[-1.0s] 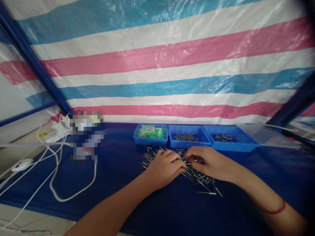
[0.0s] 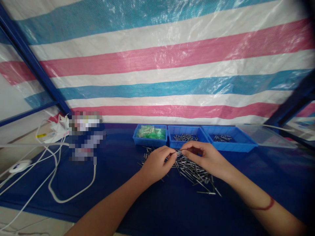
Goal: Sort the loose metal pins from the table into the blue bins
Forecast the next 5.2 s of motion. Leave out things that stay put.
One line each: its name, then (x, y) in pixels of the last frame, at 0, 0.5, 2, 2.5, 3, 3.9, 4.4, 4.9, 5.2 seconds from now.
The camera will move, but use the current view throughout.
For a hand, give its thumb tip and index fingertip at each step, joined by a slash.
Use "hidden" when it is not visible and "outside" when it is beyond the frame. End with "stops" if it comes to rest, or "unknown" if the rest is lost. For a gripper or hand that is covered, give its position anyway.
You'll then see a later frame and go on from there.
metal pin: hidden hidden (179, 157) (177, 159) (176, 151) (191, 136) hidden hidden hidden
left hand: (176, 155)/(178, 158) (175, 154)/(176, 156) (176, 164)/(177, 162) (176, 161)/(175, 159) (174, 152)/(175, 152) (180, 160)/(181, 156) (176, 162)/(175, 158) (174, 157)/(175, 157) (174, 155)/(174, 155)
right hand: (183, 152)/(181, 154) (184, 153)/(181, 154) (184, 159)/(181, 162) (180, 162)/(178, 161) (180, 153)/(178, 155) (197, 137)/(196, 138) (223, 131)/(227, 133) (181, 159)/(179, 157) (180, 152)/(178, 154)

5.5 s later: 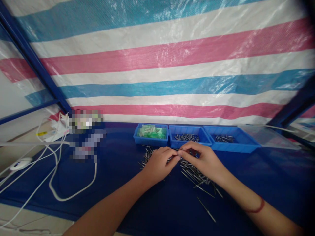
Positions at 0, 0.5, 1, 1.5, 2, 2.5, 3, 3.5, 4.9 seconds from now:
pile of loose metal pins: (190, 170) (190, 170) (190, 170) (182, 163) (178, 165) (176, 165) (188, 171) (185, 162) (185, 168)
metal pin: (178, 153) (185, 145) hidden hidden hidden hidden hidden hidden hidden
left hand: (179, 159)/(179, 160) (178, 157)/(177, 152) (174, 160)/(177, 156) (161, 180)/(157, 152) (175, 178)/(164, 151) (184, 176)/(175, 154) (185, 157)/(178, 141) (169, 146)/(171, 133) (199, 189)/(201, 188)
right hand: (180, 152)/(180, 155) (191, 146)/(189, 148) unknown

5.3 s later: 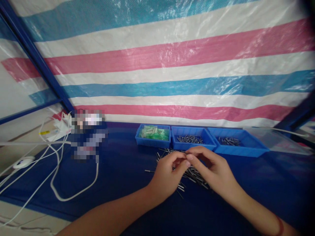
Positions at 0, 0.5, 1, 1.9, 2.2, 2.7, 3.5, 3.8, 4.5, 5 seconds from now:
metal pin: hidden hidden hidden hidden hidden (187, 157) (188, 155) (188, 148) hidden hidden
metal pin: hidden hidden hidden hidden hidden (165, 195) (165, 195) (155, 191) (135, 183) (189, 152)
left hand: (189, 162)/(190, 162) (188, 162)/(190, 163) (182, 154)/(182, 155) (191, 179)/(190, 176) (190, 177)/(187, 176) (183, 159)/(183, 160) (185, 159)/(184, 159) (183, 156)/(181, 148) (130, 185)/(132, 188) (190, 157)/(190, 157)
right hand: (189, 158)/(187, 157) (190, 157)/(189, 156) (189, 156)/(188, 157) (218, 136)/(219, 137) (200, 149)/(200, 150) (192, 162)/(189, 161) (192, 156)/(190, 157) (197, 151)/(195, 152) (206, 142)/(204, 140) (193, 154)/(190, 155)

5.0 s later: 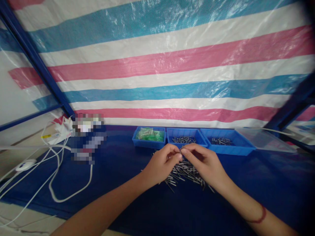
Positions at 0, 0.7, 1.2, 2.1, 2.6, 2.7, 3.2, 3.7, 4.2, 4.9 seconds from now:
metal pin: hidden hidden hidden (178, 162) (177, 158) (177, 158) (178, 154) (175, 154) (177, 151) hidden
left hand: (180, 156)/(181, 156) (176, 156)/(176, 156) (176, 160)/(178, 161) (176, 166)/(177, 163) (179, 163)/(178, 168) (179, 163)/(178, 169) (178, 160)/(179, 161) (173, 153)/(175, 154) (174, 154)/(176, 154) (189, 185)/(187, 169)
right hand: (183, 153)/(181, 155) (182, 154)/(180, 153) (218, 134)/(220, 136) (181, 165)/(180, 168) (178, 160)/(176, 159) (178, 158)/(177, 158) (180, 155)/(179, 155) (176, 158)/(173, 161) (180, 153)/(180, 154) (196, 145)/(199, 149)

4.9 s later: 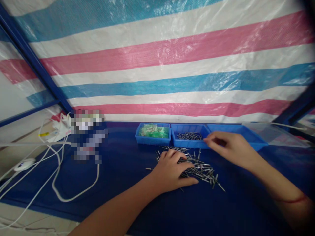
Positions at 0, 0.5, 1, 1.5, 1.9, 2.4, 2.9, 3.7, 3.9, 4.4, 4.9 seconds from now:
metal pin: hidden hidden hidden (184, 147) (183, 149) (184, 148) (191, 150) hidden hidden hidden hidden
metal pin: hidden hidden hidden hidden hidden hidden hidden hidden (189, 164) (186, 154) (187, 149)
left hand: (199, 184)/(195, 167) (184, 161)/(190, 161) (184, 156)/(186, 161) (181, 152)/(181, 150) (180, 149)/(181, 149) (181, 151)/(182, 149) (185, 155)/(187, 152) (188, 168)/(188, 168) (188, 168)/(188, 168) (185, 157)/(185, 156) (186, 157)/(189, 156)
right hand: (205, 141)/(207, 145) (192, 176)/(189, 170) (189, 169)/(183, 169) (190, 148)/(188, 151) (187, 151)/(185, 155) (188, 151)/(188, 153) (197, 148)/(197, 150) (199, 154)/(198, 156) (193, 170)/(195, 172) (190, 157)/(187, 159) (191, 151)/(189, 152)

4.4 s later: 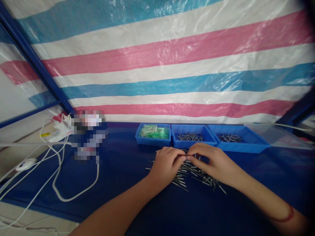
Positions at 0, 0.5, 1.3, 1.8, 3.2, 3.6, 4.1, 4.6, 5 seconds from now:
left hand: (185, 159)/(185, 158) (186, 158)/(189, 157) (186, 161)/(186, 158) (182, 159)/(184, 154) (181, 152)/(181, 151) (181, 152)/(181, 150) (185, 161)/(186, 158) (183, 165)/(184, 162) (181, 164)/(182, 164)
right hand: (190, 158)/(187, 160) (191, 152)/(189, 153) (232, 131)/(236, 136) (190, 168)/(190, 167) (186, 155)/(186, 157) (187, 154)/(185, 155) (230, 129)/(231, 129) (223, 130)/(224, 130) (202, 143)/(200, 142)

